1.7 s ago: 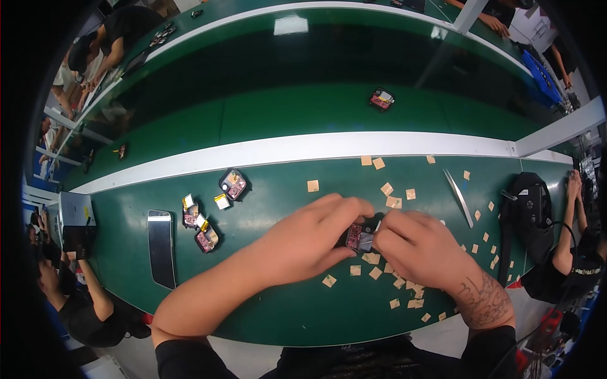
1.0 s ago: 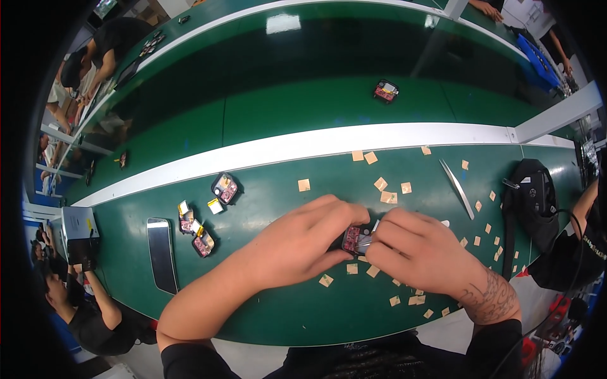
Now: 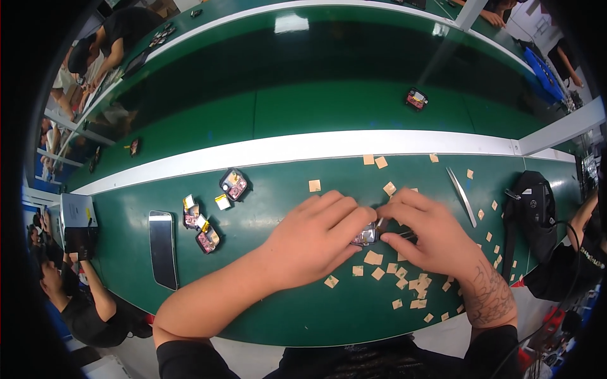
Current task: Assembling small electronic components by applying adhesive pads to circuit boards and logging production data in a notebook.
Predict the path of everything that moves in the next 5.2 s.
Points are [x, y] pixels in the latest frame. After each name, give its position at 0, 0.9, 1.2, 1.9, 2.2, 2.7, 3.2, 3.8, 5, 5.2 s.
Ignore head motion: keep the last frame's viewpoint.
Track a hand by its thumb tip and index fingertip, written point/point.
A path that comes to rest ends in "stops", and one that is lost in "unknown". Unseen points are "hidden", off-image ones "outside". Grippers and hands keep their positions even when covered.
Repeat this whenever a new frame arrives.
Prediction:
small black electronic module with red circuit board: [366, 234] [357, 229] [352, 230] [353, 226] [352, 225] [385, 236] [418, 238] [329, 87] [327, 74] [327, 74]
small black electronic module with red circuit board: [234, 184] [234, 184] [234, 184] [234, 184] [234, 184] [234, 184] [234, 184] hidden [320, 208] [336, 219]
metal tweezers: [404, 234] [408, 230] [393, 230] [397, 233] [395, 240] hidden hidden hidden [375, 215] [373, 221]
left hand: [352, 248]/[368, 219] [346, 244]/[360, 236] [345, 244]/[358, 237] [356, 246]/[361, 231] [357, 249]/[361, 230] [353, 247]/[366, 233] [361, 239]/[373, 219] [328, 92]/[318, 89] [320, 228]/[324, 163] [335, 235]/[344, 175]
right hand: [387, 233]/[381, 214] [395, 235]/[386, 222] [386, 236]/[377, 220] [381, 238]/[376, 222] [380, 235]/[372, 223] [395, 212]/[396, 201] [380, 223]/[379, 208] [409, 190]/[409, 175] [388, 219]/[379, 210] [385, 226]/[381, 217]

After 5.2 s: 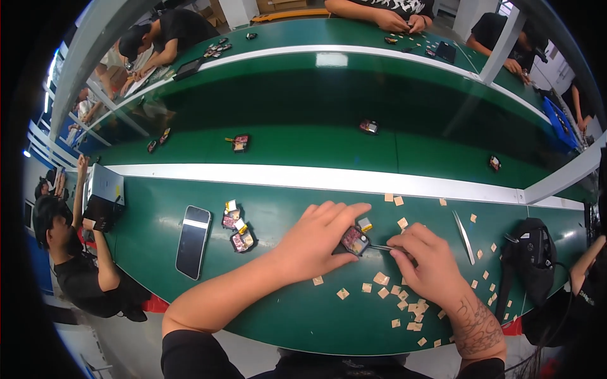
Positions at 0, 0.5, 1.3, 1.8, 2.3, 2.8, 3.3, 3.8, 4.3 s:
small black electronic module with red circuit board: [355, 241] [364, 252] [365, 257] [369, 260] [368, 264] [368, 267] [368, 263] [371, 272] [361, 267]
metal tweezers: [385, 247] [382, 261] [382, 259] [390, 261] [391, 264] [384, 267] [395, 258] [405, 261] [404, 259]
left hand: [350, 256]/[366, 206] [360, 270]/[379, 224] [361, 274]/[381, 229] [362, 274]/[382, 232] [361, 275]/[381, 237] [363, 278]/[384, 238] [364, 279]/[379, 233] [365, 290]/[382, 252] [354, 280]/[365, 258]
right hand: [394, 253]/[391, 245] [382, 265]/[383, 259] [390, 264]/[393, 259] [389, 266]/[393, 261] [389, 267]/[392, 262] [389, 270]/[393, 265] [391, 261]/[395, 256] [384, 265]/[381, 249] [386, 264]/[379, 249]

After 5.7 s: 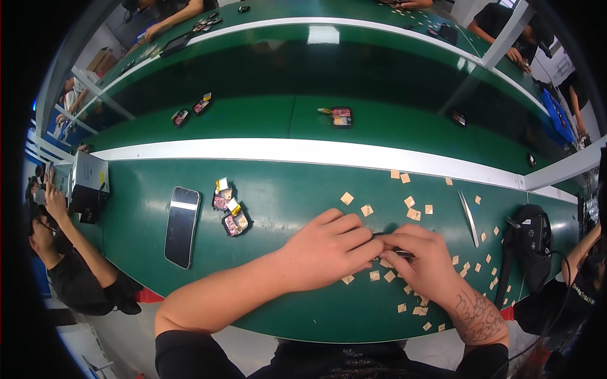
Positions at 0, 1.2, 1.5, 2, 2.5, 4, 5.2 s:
small black electronic module with red circuit board: [377, 243] [391, 248] [389, 246] [380, 116] [440, 118] stops
small black electronic module with red circuit board: [341, 117] [341, 117] [341, 117] [341, 117] [398, 124] [375, 249] [386, 242]
metal tweezers: [400, 251] [413, 244] [411, 232] [406, 212] [406, 216] [380, 249] [399, 247]
tan square adhesive backing: hidden [404, 237] [399, 247] [407, 204] [410, 202] hidden hidden
left hand: [363, 266]/[371, 247] [371, 263]/[381, 242] [365, 255]/[371, 243] [337, 115]/[335, 106] [381, 135]/[400, 99] [354, 265]/[379, 225] [358, 256]/[385, 226]
right hand: [384, 255]/[380, 240] [384, 253]/[385, 239] [382, 252]/[384, 241] [411, 216]/[408, 209] [408, 218]/[408, 221] [394, 264]/[385, 247] [393, 260]/[390, 246]

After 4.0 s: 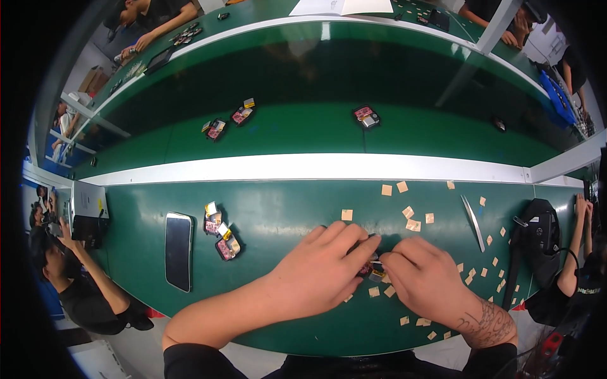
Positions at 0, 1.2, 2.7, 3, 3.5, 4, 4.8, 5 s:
small black electronic module with red circuit board: [372, 267] [383, 260] [380, 265] [379, 265] [375, 261] [378, 262] stops
metal tweezers: [379, 262] [399, 259] [383, 259] [381, 260] [390, 254] [384, 254] [403, 248] [408, 250]
left hand: [353, 281]/[377, 239] [357, 271]/[383, 241] [358, 271]/[383, 233] [360, 271]/[384, 233] [361, 268]/[383, 229] [363, 270]/[385, 233] stops
right hand: [395, 277]/[385, 261] [394, 273]/[389, 259] [396, 269]/[396, 260] [393, 268]/[392, 259] [395, 258]/[396, 251] [390, 257]/[391, 252] [393, 254]/[393, 244] [394, 252]/[393, 241]

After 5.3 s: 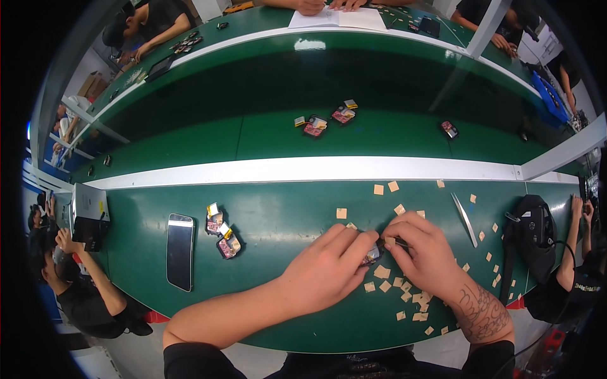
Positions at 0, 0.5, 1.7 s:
metal tweezers: [400, 243] [405, 248] [387, 261]
left hand: [361, 270]/[374, 236] [360, 269]/[372, 241] [353, 272]/[363, 255]
right hand: [390, 245]/[387, 236] [390, 254]/[385, 242] [387, 262]/[377, 245]

